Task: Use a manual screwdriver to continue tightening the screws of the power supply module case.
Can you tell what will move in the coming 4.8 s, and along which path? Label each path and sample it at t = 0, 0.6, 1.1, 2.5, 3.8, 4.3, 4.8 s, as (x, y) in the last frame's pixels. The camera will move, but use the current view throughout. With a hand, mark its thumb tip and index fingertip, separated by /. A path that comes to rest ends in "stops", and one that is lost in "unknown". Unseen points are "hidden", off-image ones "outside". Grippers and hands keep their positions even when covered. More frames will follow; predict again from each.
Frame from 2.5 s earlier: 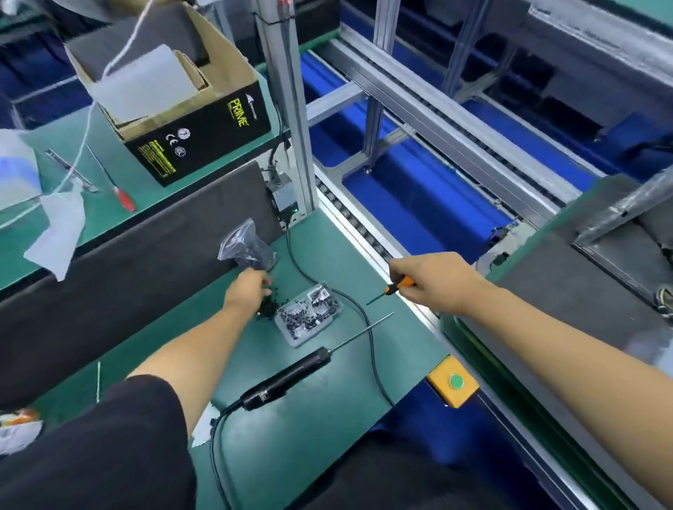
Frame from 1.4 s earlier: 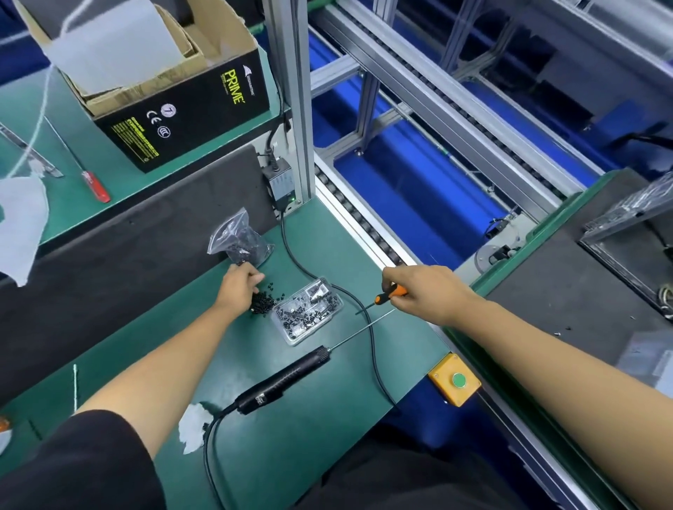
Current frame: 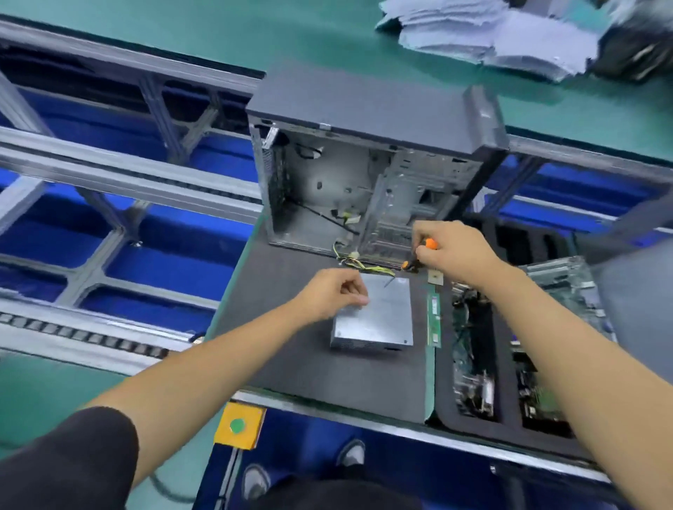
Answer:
orange and black manual screwdriver: (416, 256) (441, 252) (436, 245) (440, 239) (420, 245) (417, 245) (414, 243)
left hand: (364, 305)/(360, 299) (384, 306)/(383, 302) (388, 283)/(385, 280) (407, 281)/(403, 273) (403, 280)/(404, 279) (409, 283)/(405, 277) (409, 280)/(403, 279)
right hand: (420, 252)/(421, 251) (445, 248)/(447, 250) (442, 239)/(442, 241) (448, 231)/(451, 233) (415, 236)/(417, 230) (412, 237)/(417, 230) (408, 243)/(409, 235)

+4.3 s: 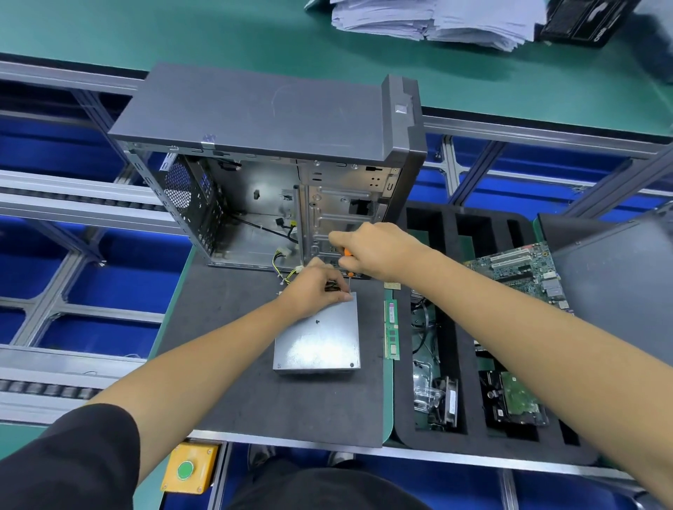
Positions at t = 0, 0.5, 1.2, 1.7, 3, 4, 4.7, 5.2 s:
left hand: (353, 299)/(348, 294) (352, 296)/(347, 295) (352, 294)/(348, 293) (352, 294)/(348, 292) (366, 281)/(355, 266) (355, 283)/(351, 268) (365, 280)/(361, 265) (359, 278)/(361, 251)
right hand: (343, 254)/(346, 246) (339, 261)/(340, 251) (345, 255)/(330, 249) (349, 256)/(347, 249) (347, 256)/(343, 242) (353, 263)/(340, 253) (349, 259)/(341, 241) (353, 261)/(341, 247)

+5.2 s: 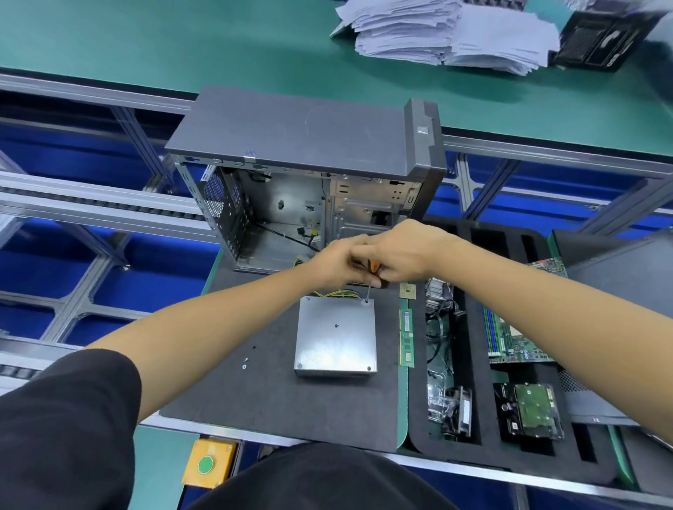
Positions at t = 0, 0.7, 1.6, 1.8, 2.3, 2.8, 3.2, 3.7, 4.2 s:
orange and black manual screwdriver: (372, 268) (369, 270) (318, 260) (318, 264) (313, 264) (303, 272) (298, 272) (296, 281) (302, 265)
left hand: (379, 285)/(381, 259) (375, 293)/(373, 278) (304, 304)/(304, 287) (307, 302)/(308, 294) (308, 300)/(307, 296) (307, 302)/(304, 298) (308, 301)/(304, 301) (308, 301)/(306, 300) (310, 282)/(319, 280)
right hand: (374, 268)/(362, 255) (368, 267)/(360, 259) (325, 253)/(326, 247) (324, 256)/(327, 253) (318, 256)/(321, 253) (304, 258)/(306, 259) (304, 273)/(287, 269) (297, 273)/(295, 280) (295, 270)/(302, 258)

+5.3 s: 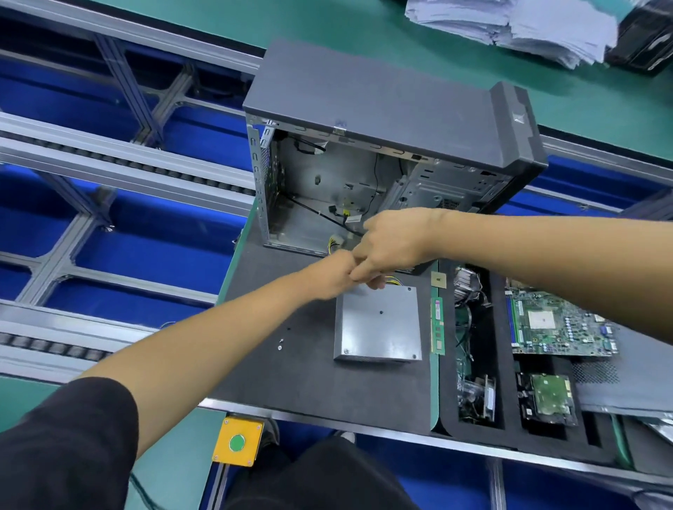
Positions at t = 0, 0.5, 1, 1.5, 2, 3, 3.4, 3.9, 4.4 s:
orange and black manual screwdriver: (357, 267) (358, 259) (373, 262) (381, 252) (425, 259) (436, 265) (431, 255) (415, 243) (395, 240)
left hand: (376, 273)/(377, 283) (365, 263)/(379, 267) (350, 301)/(356, 275) (358, 295)/(359, 282) (363, 293)/(358, 284) (377, 296)/(376, 297) (378, 292)/(380, 293) (372, 284)/(366, 283) (358, 278)/(356, 278)
right hand: (374, 268)/(368, 270) (374, 259)/(356, 256) (386, 259)/(363, 251) (392, 248)/(379, 243) (442, 250)/(430, 247) (451, 253)/(444, 253) (444, 242)/(440, 242) (429, 231)/(427, 228) (411, 226)/(402, 224)

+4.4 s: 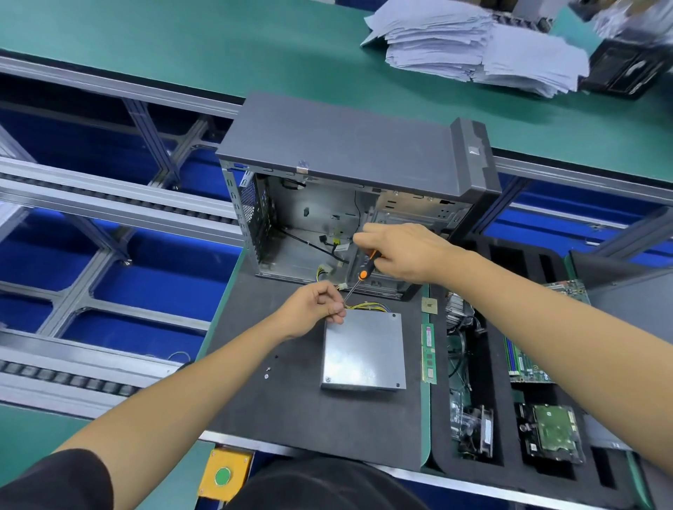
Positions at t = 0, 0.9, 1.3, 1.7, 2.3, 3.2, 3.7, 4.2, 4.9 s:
orange and black manual screwdriver: (367, 268) (353, 262) (342, 279) (339, 280) (339, 276) (336, 278) (340, 280) (342, 280) (327, 282)
left hand: (340, 306)/(338, 306) (334, 296)/(336, 295) (338, 311)/(336, 309) (338, 311)/(336, 309) (337, 310)/(334, 308) (334, 312)/(333, 313) (339, 314)/(335, 313) (346, 307)/(347, 286) (337, 301)/(337, 291)
right hand: (382, 254)/(372, 252) (365, 249)/(356, 247) (350, 269)/(341, 264) (345, 271)/(340, 265) (340, 269)/(339, 265) (334, 272)/(334, 262) (338, 274)/(330, 266) (341, 275)/(343, 268) (325, 282)/(318, 273)

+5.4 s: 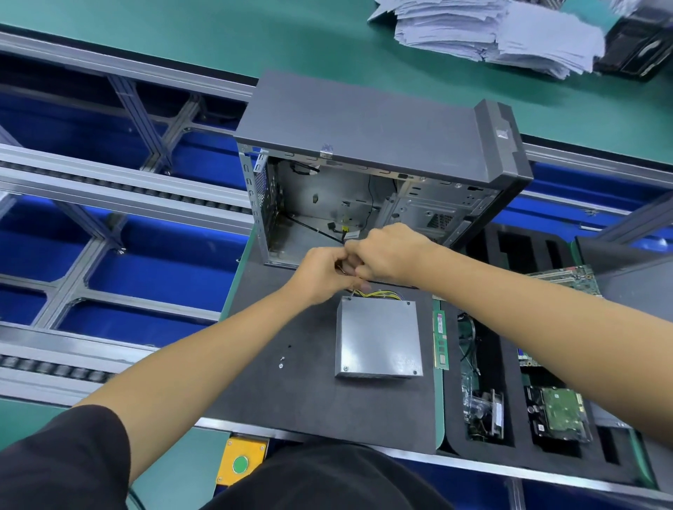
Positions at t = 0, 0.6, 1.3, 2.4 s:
left hand: (370, 292)/(359, 277) (360, 288)/(356, 280) (363, 289)/(360, 288) (340, 298)/(359, 294)
right hand: (355, 264)/(356, 254) (354, 262)/(355, 250) (357, 259)/(357, 248) (351, 277)/(338, 282)

